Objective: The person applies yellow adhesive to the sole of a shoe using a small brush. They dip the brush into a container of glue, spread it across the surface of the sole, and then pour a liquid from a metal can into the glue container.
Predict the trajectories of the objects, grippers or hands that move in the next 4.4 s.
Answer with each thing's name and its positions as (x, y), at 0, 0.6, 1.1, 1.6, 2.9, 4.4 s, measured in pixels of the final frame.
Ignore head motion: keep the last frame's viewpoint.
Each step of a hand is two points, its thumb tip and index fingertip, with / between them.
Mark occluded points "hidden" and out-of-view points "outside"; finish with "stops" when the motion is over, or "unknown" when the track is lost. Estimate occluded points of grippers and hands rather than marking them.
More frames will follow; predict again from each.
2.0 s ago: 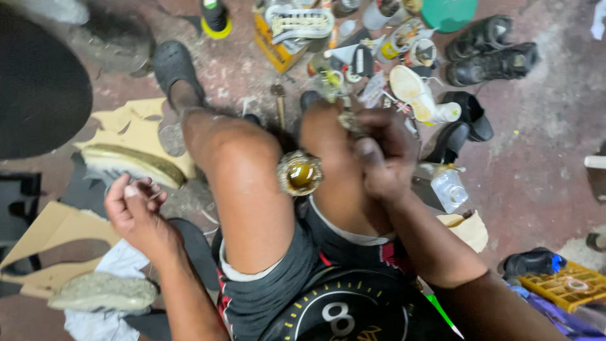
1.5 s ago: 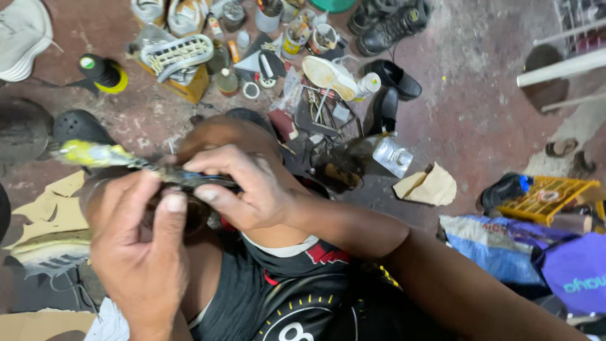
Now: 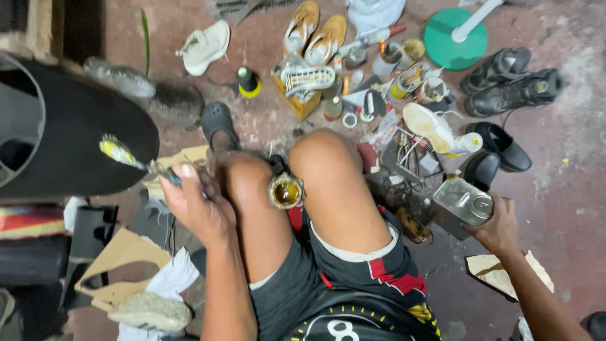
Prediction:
glue-covered toothbrush with blue handle: (153, 168) (377, 178) (346, 185) (250, 133) (206, 127) (204, 122)
rectangular metal glue can: (459, 207) (515, 212) (499, 211) (391, 159) (351, 151) (313, 168)
small white glue-stained stopper: hidden (454, 134) (396, 125) (296, 165) (243, 128) (253, 128)
left hand: (187, 165)/(185, 173) (450, 297)/(406, 147) (459, 309)/(378, 143) (295, 171)/(278, 152) (241, 128)/(234, 128) (246, 126)/(234, 140)
right hand: (462, 225)/(489, 191) (520, 271)/outside (501, 295)/(555, 119) (440, 198)/(383, 56) (388, 190)/(303, 89) (384, 182)/(255, 105)

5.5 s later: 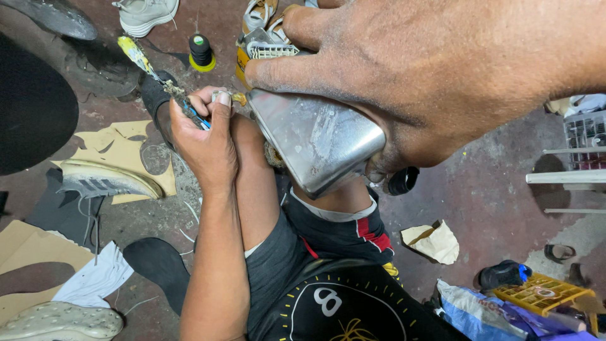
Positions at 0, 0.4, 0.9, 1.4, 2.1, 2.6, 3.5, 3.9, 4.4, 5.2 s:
glue-covered toothbrush with blue handle: (169, 87) (169, 84) (171, 86) (166, 88) (157, 126) (232, 163) (273, 152) (235, 163) (201, 163) (205, 153)
rectangular metal glue can: (317, 137) (317, 137) (329, 136) (339, 136) (358, 143) (376, 157) (362, 150) (392, 140) (442, 126) (404, 176)
small glass jar of amber glue: (274, 154) (274, 154) (274, 154) (274, 154) (274, 154) (274, 154) (274, 154) (277, 169) (275, 162) (247, 128)
small white glue-stained stopper: (230, 97) (232, 97) (234, 97) (231, 99) (239, 130) (282, 165) (286, 167) (300, 160) (320, 129) hidden
left hand: (223, 95)/(204, 112) (224, 93)/(206, 111) (224, 95)/(206, 113) (220, 96)/(203, 113) (230, 134)/(207, 154) (278, 169)/(256, 160) (296, 192)/(263, 157) (291, 188)/(251, 153) (286, 187)/(240, 154) (260, 148)/(212, 128)
right hand: (406, 166)/(277, 71) (402, 164)/(271, 64) (399, 164)/(272, 61) (397, 166)/(281, 68) (400, 182)/(351, 73) (421, 185)/(380, 81) (413, 185)/(361, 73) (426, 182)/(386, 71) (424, 194)/(433, 76) (395, 200)/(424, 175)

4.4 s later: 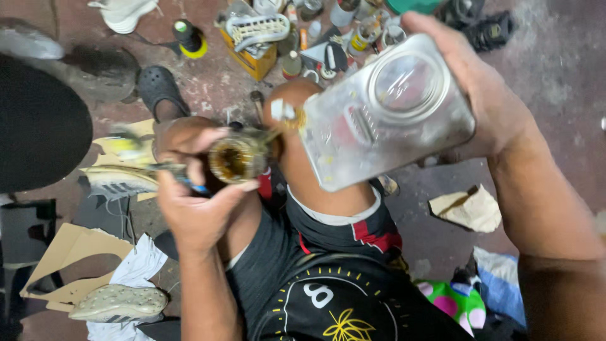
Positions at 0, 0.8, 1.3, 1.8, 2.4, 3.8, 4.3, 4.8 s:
glue-covered toothbrush with blue handle: (161, 168) (162, 158) (191, 146) (216, 143) (247, 177) (198, 223) (267, 190) (303, 165)
rectangular metal glue can: (386, 114) (418, 139) (422, 154) (410, 164) stops
small glass jar of amber glue: (237, 158) (216, 119) (237, 139) (246, 154) stops
grey knit sneaker with cream sole: (118, 303) (118, 303) (118, 303) (118, 303) (118, 303) (86, 314) (48, 254) (76, 174)
left hand: (258, 179)/(204, 150) (224, 142)/(171, 126) (240, 164)/(203, 137) (263, 173)/(213, 144) (261, 205)/(239, 182) (86, 332)/(92, 299) (49, 288)/(55, 233) (50, 218)/(66, 168)
right hand: (413, 173)/(413, 30) (411, 165)/(444, 134) (410, 175)/(438, 154) (413, 192)/(412, 201) (227, 195)/(229, 169) (209, 243)/(188, 221) (280, 200)/(272, 173) (318, 174)/(327, 154)

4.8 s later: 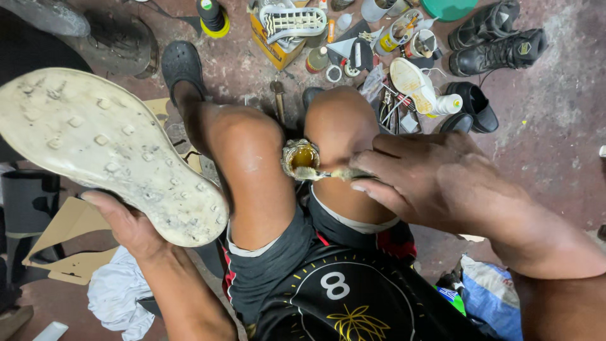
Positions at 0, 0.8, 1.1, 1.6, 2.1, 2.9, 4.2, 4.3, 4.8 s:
glue-covered toothbrush with blue handle: (346, 174) (301, 150) (347, 138) (438, 140) (315, 148) (312, 143) (238, 156) (238, 157) (246, 167)
grey knit sneaker with cream sole: (114, 156) (140, 164) (152, 159) (166, 139) (223, 159) (195, 143) (139, 140) (133, 138) (113, 136)
left hand: (87, 198)/(103, 149) (123, 205)/(146, 162) (135, 188)/(157, 149) (171, 163)/(166, 130) (200, 168)/(205, 128) (189, 165)/(185, 125) (155, 149)/(136, 119) (151, 148)/(128, 121) (128, 148)/(100, 121)
right hand: (361, 185)/(370, 166) (312, 142)/(315, 144) (366, 136)/(348, 121) (489, 153)/(448, 136) (349, 158)/(327, 137) (337, 149)/(315, 135) (267, 174)/(240, 150) (269, 176)/(241, 150) (278, 188)/(248, 164)

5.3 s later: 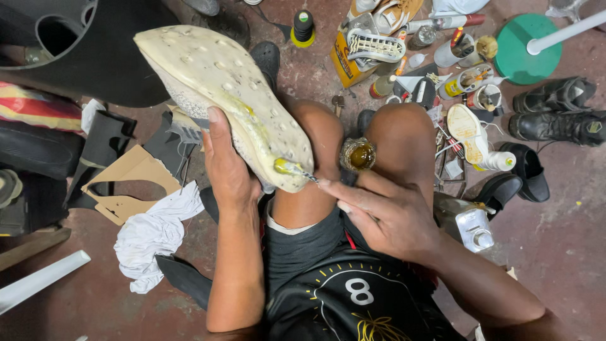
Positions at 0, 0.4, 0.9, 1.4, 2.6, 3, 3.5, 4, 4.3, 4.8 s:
glue-covered toothbrush with blue handle: (317, 180) (310, 120) (302, 128) (300, 138) (305, 164) (301, 166) (310, 158) (366, 128) (377, 155) (421, 162)
grey knit sneaker with cream sole: (230, 104) (254, 112) (229, 102) (215, 97) (234, 117) (231, 119) (229, 126) (212, 129) (191, 150) (240, 122)
left hand: (210, 114)/(220, 87) (236, 123)/(248, 99) (233, 114)/(220, 89) (218, 105)/(202, 83) (200, 104)/(225, 85) (198, 107)/(219, 88) (201, 115)/(223, 94) (203, 141)/(226, 113) (183, 166)/(206, 138) (210, 136)/(244, 109)
right hand: (343, 207)/(325, 182) (332, 141)/(314, 117) (325, 150)/(309, 124) (323, 165)/(305, 138) (331, 187)/(313, 160) (324, 186)/(307, 166) (329, 175)/(311, 155) (395, 151)/(392, 126) (391, 167)/(398, 165) (453, 157)/(436, 154)

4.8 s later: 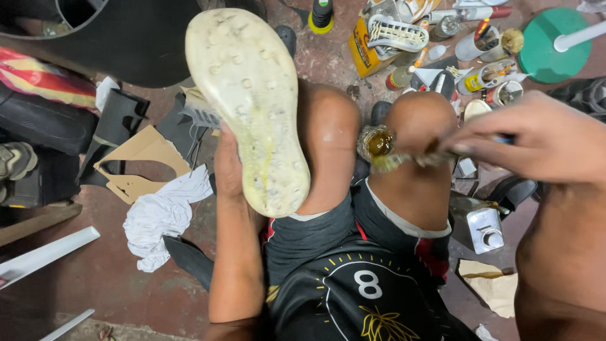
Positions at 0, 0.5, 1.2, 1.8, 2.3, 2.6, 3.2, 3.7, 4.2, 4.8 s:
glue-covered toothbrush with blue handle: (436, 157) (346, 126) (329, 209) (345, 143) (365, 133) (352, 97) outside outside (431, 128) (397, 157)
grey knit sneaker with cream sole: (251, 112) (287, 122) (277, 113) (270, 113) (243, 98) (223, 84) (249, 142) (331, 191) (226, 175) (256, 173)
left hand: (221, 126)/(255, 99) (253, 116)/(286, 95) (247, 103)/(281, 83) (238, 106)/(272, 89) (217, 102)/(254, 74) (201, 116)/(221, 72) (221, 195)/(232, 127) (260, 211)/(319, 161) (198, 193)/(244, 145) (220, 186)/(240, 133)
right hand: (470, 153)/(452, 149) (374, 146)/(357, 125) (359, 221)/(334, 206) (371, 163)/(357, 140) (404, 146)/(372, 136) (371, 114)/(349, 127) (369, 32)/(348, 51) (337, 36)/(323, 60) (444, 134)/(444, 126) (410, 161)/(411, 155)

